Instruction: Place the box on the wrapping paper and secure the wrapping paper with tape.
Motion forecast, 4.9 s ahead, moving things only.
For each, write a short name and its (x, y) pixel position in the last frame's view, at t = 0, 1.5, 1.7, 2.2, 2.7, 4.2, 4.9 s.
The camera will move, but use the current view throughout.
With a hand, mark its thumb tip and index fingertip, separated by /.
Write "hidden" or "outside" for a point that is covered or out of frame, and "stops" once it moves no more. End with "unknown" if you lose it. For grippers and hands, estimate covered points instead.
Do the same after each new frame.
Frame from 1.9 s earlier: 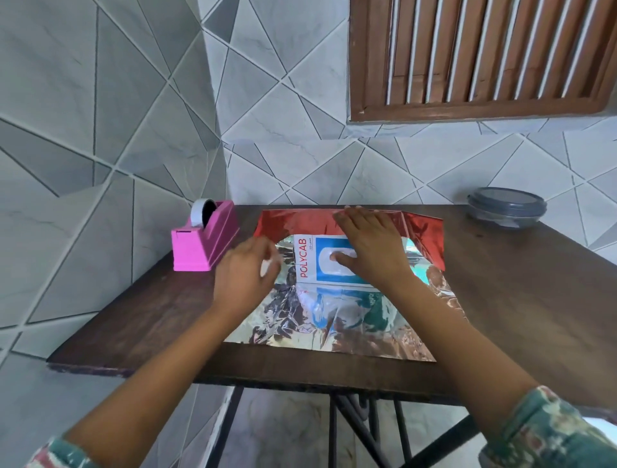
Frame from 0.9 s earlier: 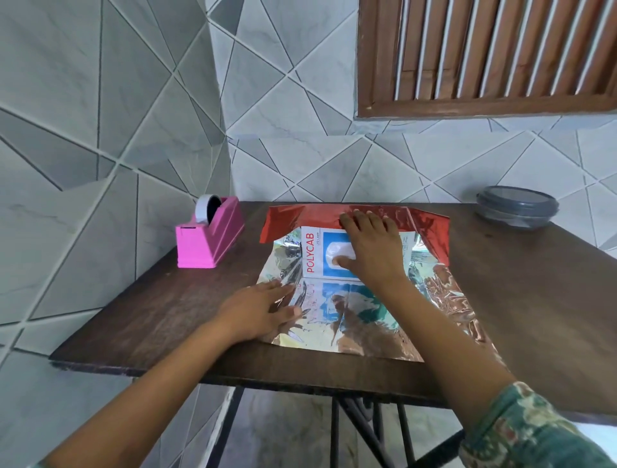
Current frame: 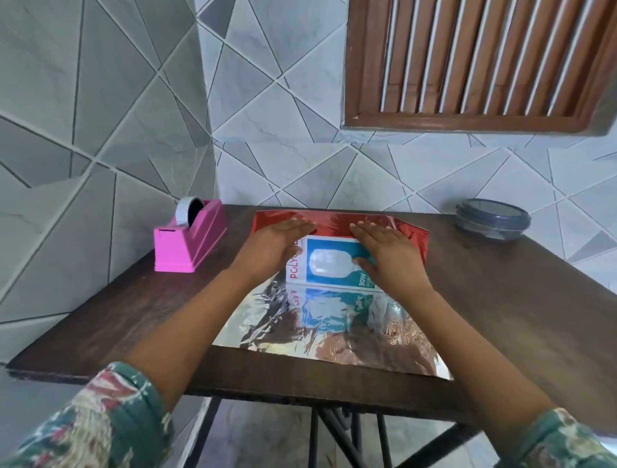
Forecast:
left hand: (297, 244)/(313, 221) (286, 347)/(299, 308) (290, 347)/(299, 310) (310, 234)/(319, 216) (302, 247)/(313, 229) (161, 248)/(152, 255) (165, 252)/(163, 255)
right hand: (359, 266)/(355, 233) (324, 266)/(352, 233) (326, 265)/(352, 233) (335, 258)/(352, 230) (344, 271)/(342, 232) (343, 267)/(340, 233) (342, 265)/(339, 233)

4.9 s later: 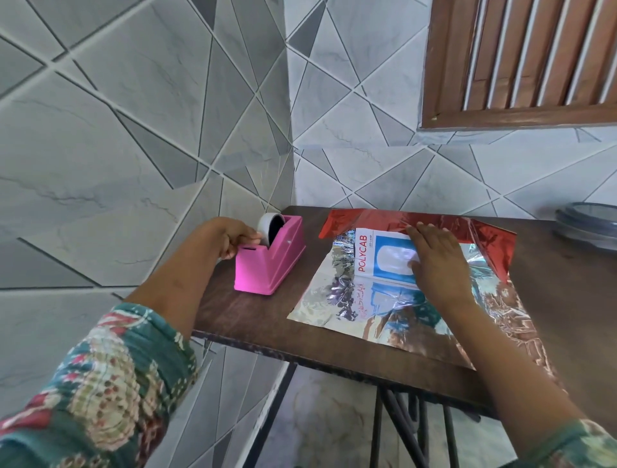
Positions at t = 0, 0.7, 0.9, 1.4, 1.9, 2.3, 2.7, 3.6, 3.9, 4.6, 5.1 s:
piece of clear tape: hidden hidden hidden (256, 256) (295, 248) (400, 235) (407, 237) hidden hidden hidden hidden
left hand: (259, 242)/(258, 244) (262, 241)/(256, 248) (261, 252)/(257, 256) (257, 258)/(252, 266) (296, 245)/(296, 251) (400, 229)/(401, 236) (404, 229)/(407, 236) (403, 244)/(399, 265) (396, 260)/(384, 273) (410, 246)/(403, 223) (340, 210)/(334, 207)
right hand: (416, 265)/(414, 233) (415, 267)/(414, 233) (415, 267)/(414, 233) (416, 266)/(415, 233) (416, 267)/(414, 232) (412, 278)/(416, 237) (416, 277)/(419, 239) (415, 279)/(423, 233) (417, 279)/(427, 232) (416, 278)/(430, 227) (420, 274)/(415, 234)

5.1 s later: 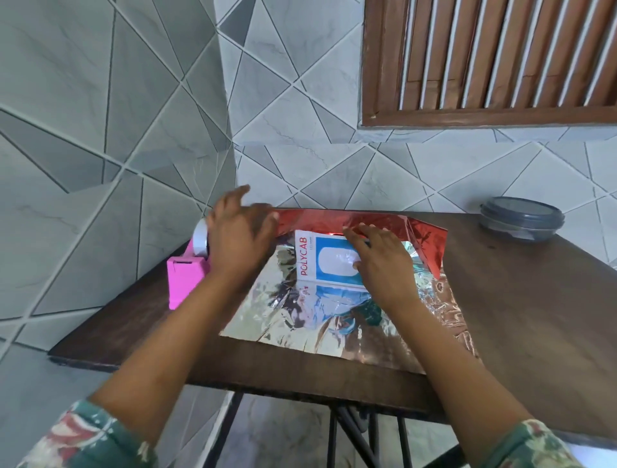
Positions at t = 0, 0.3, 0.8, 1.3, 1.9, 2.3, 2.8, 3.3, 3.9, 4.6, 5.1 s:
piece of clear tape: hidden hidden hidden hidden hidden hidden (186, 264) (158, 261) (307, 229) (308, 231) (314, 231)
left hand: (274, 212)/(270, 208) (169, 222)/(171, 231) (175, 252)/(168, 260) (196, 258)/(189, 265) (185, 242)/(184, 246) (187, 269)/(184, 271) (184, 271)/(182, 273) (159, 264)/(159, 264) (306, 229)/(309, 201) (305, 230)/(310, 200) (313, 231)/(316, 203)
right hand: (362, 273)/(355, 233) (353, 266)/(355, 231) (332, 265)/(339, 232) (334, 270)/(337, 234) (333, 266)/(336, 231) (334, 267)/(336, 232) (334, 265)/(336, 230) (337, 267)/(337, 233) (337, 264)/(334, 231) (340, 274)/(329, 235) (340, 273)/(329, 236)

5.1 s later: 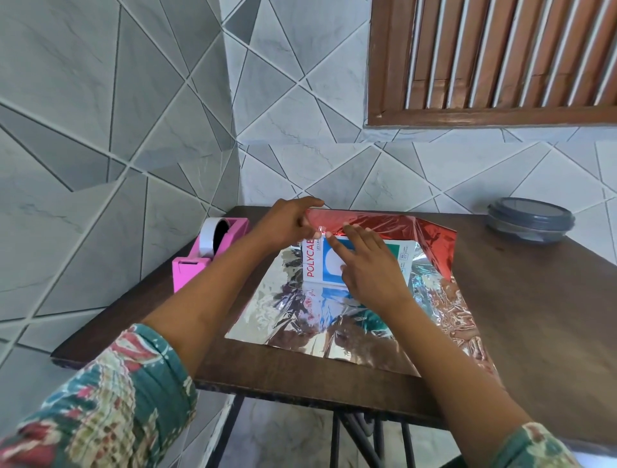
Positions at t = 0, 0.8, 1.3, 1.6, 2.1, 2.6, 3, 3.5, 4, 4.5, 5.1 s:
pink tape dispenser: (206, 256) (206, 256) (206, 256) (206, 256) (206, 256) (206, 256) (206, 256) (206, 256) (206, 256) (206, 256) (206, 279)
left hand: (320, 232)/(322, 203) (277, 217)/(267, 196) (309, 236)/(316, 227) (301, 230)/(297, 221) (295, 226)/(303, 222) (301, 258)/(308, 228) (309, 259)/(311, 223) (307, 256)/(310, 223) (177, 218)/(174, 230) (201, 258)/(186, 262) (198, 240)/(189, 247)
right hand: (346, 275)/(336, 237) (346, 275)/(337, 237) (346, 274)/(337, 237) (345, 274)/(337, 237) (346, 274)/(339, 239) (365, 271)/(366, 239) (392, 273)/(396, 230) (398, 277)/(399, 237) (395, 274)/(399, 243) (394, 273)/(400, 247) (391, 273)/(399, 242)

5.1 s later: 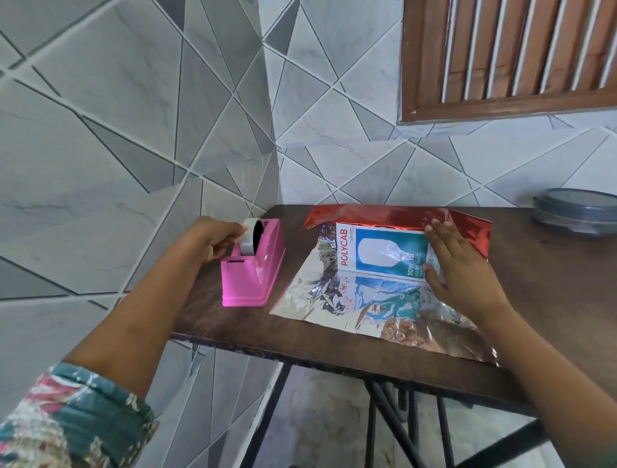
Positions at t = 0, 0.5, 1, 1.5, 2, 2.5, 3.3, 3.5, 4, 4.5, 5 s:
piece of clear tape: hidden hidden hidden hidden hidden (245, 257) (223, 257) (316, 233) (424, 224) (422, 227) (414, 226)
left hand: (245, 232)/(239, 237) (237, 241)/(238, 246) (236, 245)/(238, 249) (242, 235)/(246, 237) (243, 245)/(247, 247) (244, 256)/(247, 264) (224, 256)/(226, 263) (315, 232)/(321, 238) (423, 220)/(428, 214) (423, 222)/(425, 211) (415, 219)/(401, 191)

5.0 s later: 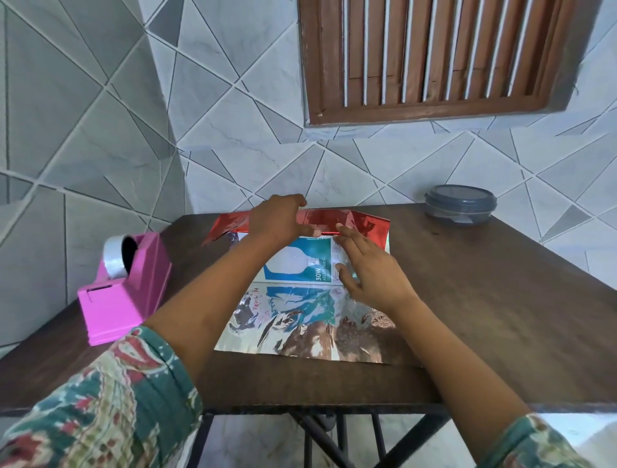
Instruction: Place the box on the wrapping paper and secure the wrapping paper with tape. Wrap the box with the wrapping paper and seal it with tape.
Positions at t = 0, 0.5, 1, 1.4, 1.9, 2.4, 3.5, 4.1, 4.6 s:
red and silver wrapping paper: (300, 288) (300, 288) (300, 288) (300, 288) (292, 287) (297, 284) (307, 262) (306, 264) (287, 257)
left hand: (318, 224)/(303, 196) (316, 232)/(318, 226) (313, 233)/(312, 218) (305, 232)/(301, 224) (252, 223)/(263, 220) (242, 200)/(246, 207) (282, 266)/(281, 262) (248, 265)/(250, 266) (249, 261)/(273, 267)
right hand: (334, 264)/(334, 236) (335, 267)/(337, 248) (335, 268)/(334, 245) (336, 267)/(334, 245) (318, 262)/(333, 230) (302, 247)/(328, 227) (284, 226)/(309, 214) (288, 256)/(313, 210) (284, 244)/(301, 197)

